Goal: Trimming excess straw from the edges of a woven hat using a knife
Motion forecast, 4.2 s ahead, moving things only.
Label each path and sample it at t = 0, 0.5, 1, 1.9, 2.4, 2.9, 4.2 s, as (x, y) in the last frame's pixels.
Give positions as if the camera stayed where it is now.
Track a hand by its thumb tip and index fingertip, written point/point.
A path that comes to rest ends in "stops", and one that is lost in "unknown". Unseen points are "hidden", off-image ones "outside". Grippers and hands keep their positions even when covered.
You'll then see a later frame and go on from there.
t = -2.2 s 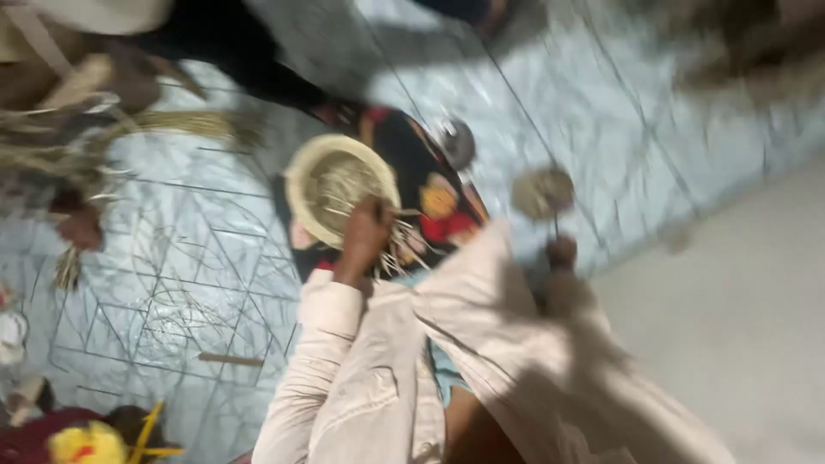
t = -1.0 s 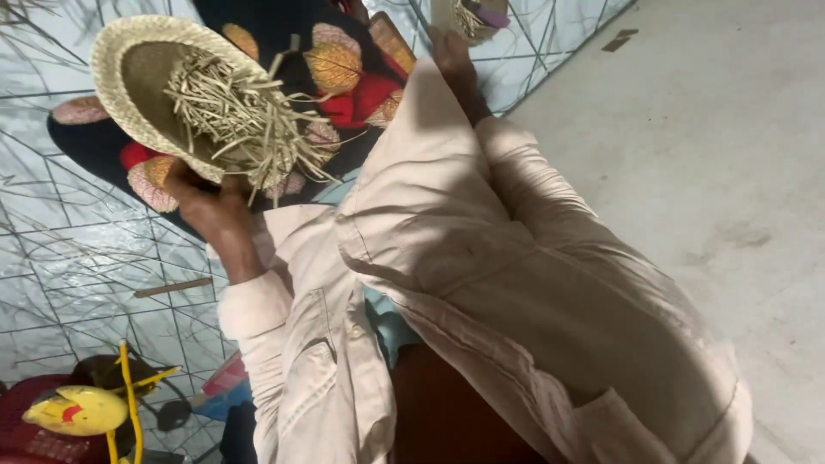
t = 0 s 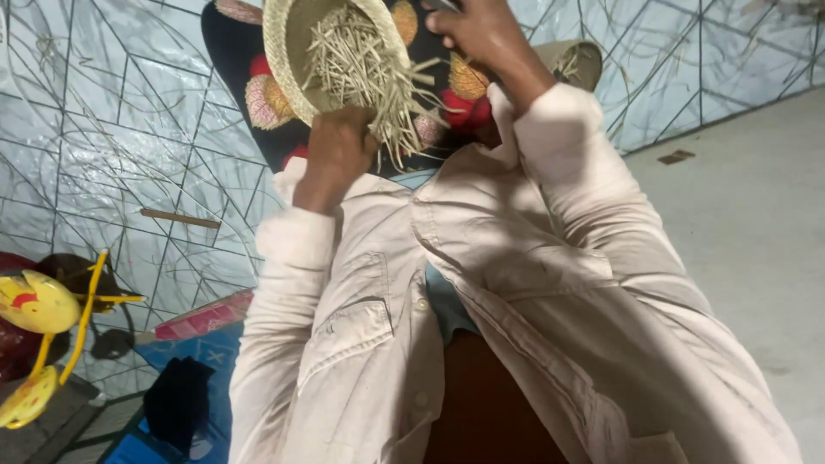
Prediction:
woven straw hat: (338, 54) (336, 79) (319, 79) (333, 78) (327, 72) stops
knife with black handle: (441, 5) (403, 15) (415, 27) (446, 90) (443, 103) (457, 98) (452, 98)
left hand: (366, 135)/(373, 117) (364, 162)/(365, 146) (407, 89)/(380, 92) (382, 57)/(396, 75) (391, 93)/(394, 83) (382, 90)/(387, 85) (357, 39)/(360, 55)
right hand: (432, 23)/(431, 3) (403, 52)/(390, 16) (399, 47)/(391, 33) (461, 112)/(449, 104) (470, 125)/(448, 100) (474, 124)/(456, 93) (471, 127)/(460, 104)

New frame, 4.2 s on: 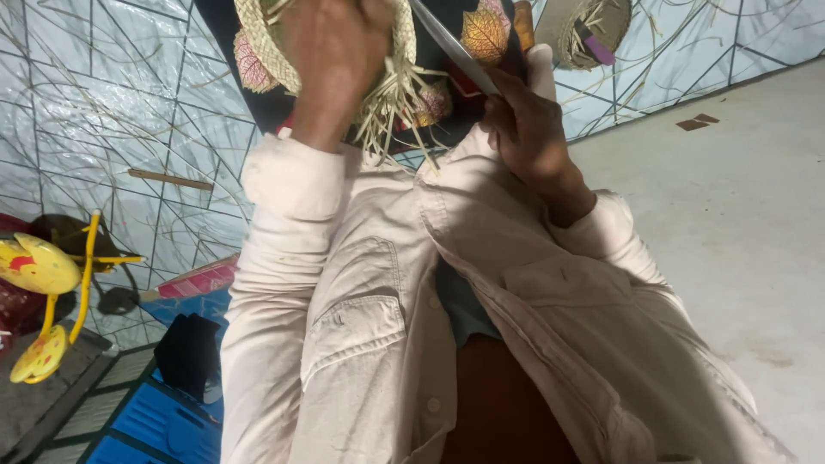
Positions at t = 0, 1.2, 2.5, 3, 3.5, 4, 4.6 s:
knife with black handle: (472, 67) (464, 89) (468, 80) (493, 62) (465, 92) (460, 93) (435, 83)
left hand: outside/(365, 9) (409, 59)/(402, 64) (404, 43)/(426, 56) (443, 38)/(391, 46) (392, 48)/(392, 45) (382, 54)/(389, 52) (423, 45)/(423, 54)
right hand: (492, 103)/(481, 74) (492, 111)/(466, 93) (497, 111)/(467, 74) (514, 94)/(501, 59) (498, 121)/(479, 100) (491, 128)/(476, 106) (450, 99)/(435, 86)

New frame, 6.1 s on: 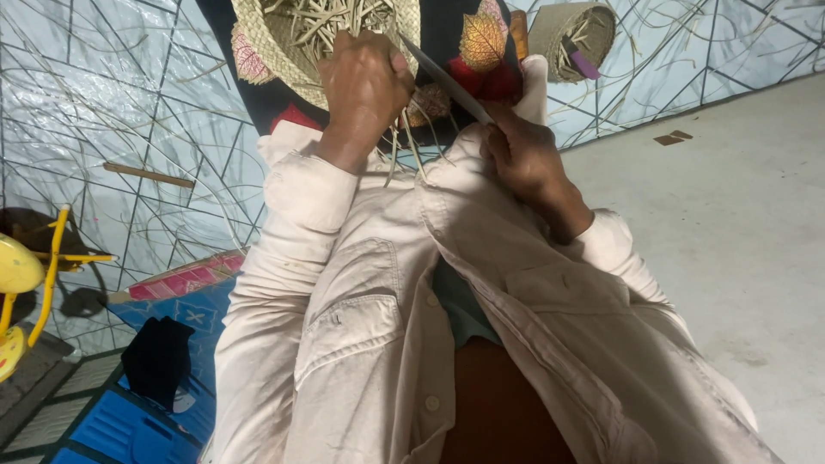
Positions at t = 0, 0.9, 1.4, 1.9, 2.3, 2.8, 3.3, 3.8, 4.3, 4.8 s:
woven straw hat: (326, 36) (325, 34) (323, 30) (346, 31) (357, 38) (355, 25) (336, 16) outside (351, 30) (335, 45)
knife with black handle: (467, 101) (469, 101) (474, 92) (542, 54) (566, 44) (546, 47) (519, 36) outside outside outside
left hand: (387, 67)/(393, 73) (400, 62)/(400, 70) (413, 42)/(414, 48) outside (306, 44)/(281, 35) (344, 83)/outside (423, 19)/outside outside (345, 43)/(336, 26) (300, 98)/(300, 75)
right hand: (495, 137)/(481, 107) (498, 140)/(487, 105) (495, 123)/(482, 91) (557, 93)/(541, 66) (571, 80)/(557, 51) (551, 81)/(533, 55) (526, 78)/(517, 48) (420, 32)/outside (453, 30)/outside (435, 22)/(431, 1)

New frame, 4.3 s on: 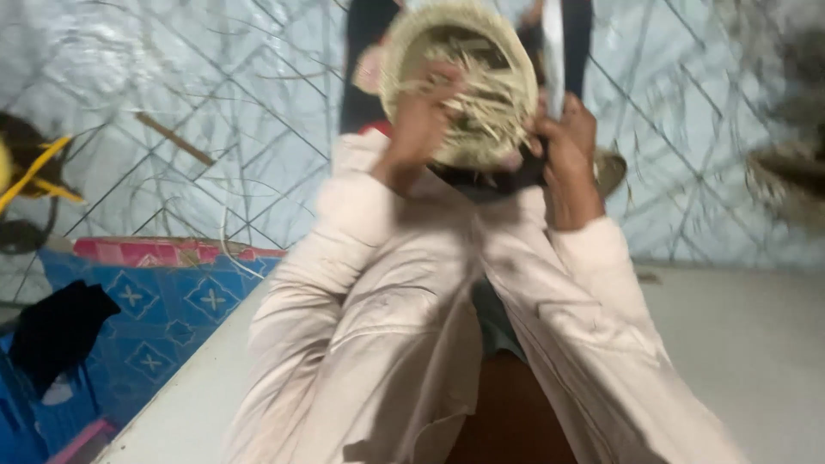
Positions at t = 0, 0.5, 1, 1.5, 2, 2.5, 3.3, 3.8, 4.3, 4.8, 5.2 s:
woven straw hat: (460, 85) (463, 87) (462, 93) (474, 95) (468, 87) (465, 89) (475, 61) (479, 81) (476, 76) (475, 76) (488, 61)
knife with black handle: (554, 80) (546, 94) (551, 116) (556, 56) hidden hidden (564, 67) (574, 73) (569, 72) (560, 85) (566, 88)
left hand: (456, 91)/(456, 77) (437, 107)/(448, 91) (473, 173)/(476, 118) (545, 187)/(563, 147) (408, 81)/(410, 68) (390, 56)/(398, 57) (402, 87)/(399, 87) (403, 34)/(410, 44) (549, 153)/(572, 135) (550, 146)/(552, 140) (522, 149)/(534, 146)
right hand: (532, 120)/(541, 97) (527, 107)/(529, 92) (549, 89)/(541, 72) (551, 69)/(539, 56) (560, 71)/(543, 61) (568, 60)/(547, 55) (535, 97)/(537, 78) (556, 103)/(555, 84) (558, 97)/(556, 88) (541, 108)/(546, 93) (540, 113)/(545, 91)

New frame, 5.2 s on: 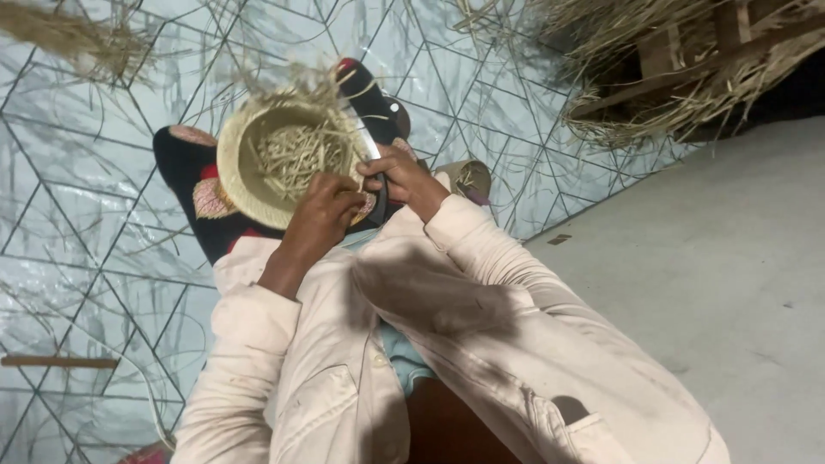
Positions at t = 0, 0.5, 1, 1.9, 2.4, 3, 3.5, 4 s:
woven straw hat: (291, 155) (290, 169) (279, 166) (269, 157) (255, 172) (288, 178) (332, 173) (312, 182)
knife with black handle: (367, 142) (357, 134) (344, 143) (343, 167) (358, 141) hidden hidden hidden
left hand: (358, 205)/(365, 198) (305, 196)/(298, 198) (309, 200)/(296, 202) (326, 155)/(312, 156) (308, 168)/(301, 165) (328, 221)/(313, 208) (317, 206)/(316, 206) (260, 193)/(251, 188)
right hand: (360, 169)/(354, 151) (352, 171)/(352, 155) (334, 177)/(346, 164) (337, 196)/(330, 167) (354, 169)/(354, 160) (337, 172)/(340, 173) (348, 187)/(341, 185) (384, 180)/(376, 180)

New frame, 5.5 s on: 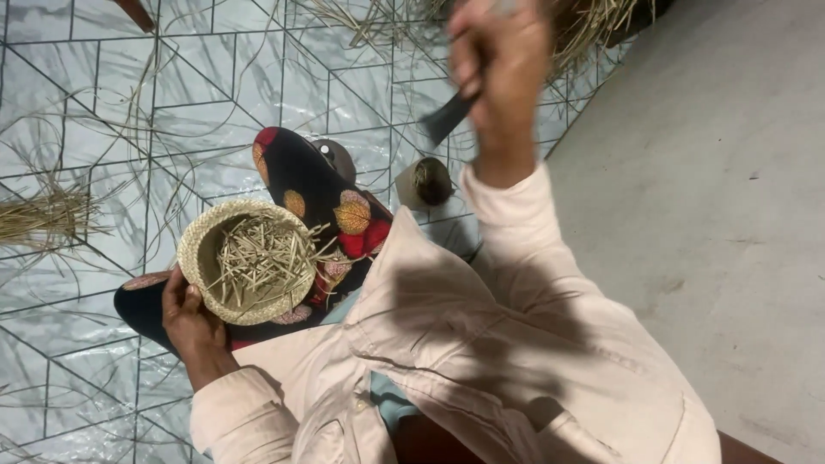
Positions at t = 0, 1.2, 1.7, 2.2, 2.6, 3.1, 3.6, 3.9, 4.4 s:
woven straw hat: (247, 260) (207, 248) (203, 253) (208, 257) stops
knife with black handle: (474, 80) (267, 197) (277, 209) (303, 236) (318, 243) (318, 244) (322, 243) (327, 248) (325, 250)
left hand: (190, 292)/(177, 267) (304, 216)/(316, 218) (246, 235)/(248, 231) (266, 247)/(264, 246) (261, 246)/(264, 242) (259, 243)/(261, 243) (263, 251)/(259, 248) stops
right hand: (469, 15)/(461, 16) (294, 190)/(306, 203) (274, 236)/(271, 221) (325, 245)/(333, 253) (341, 253)/(324, 247) (334, 253)/(331, 265) (339, 251)/(328, 249) (346, 256)/(347, 266) (346, 258)/(346, 270)

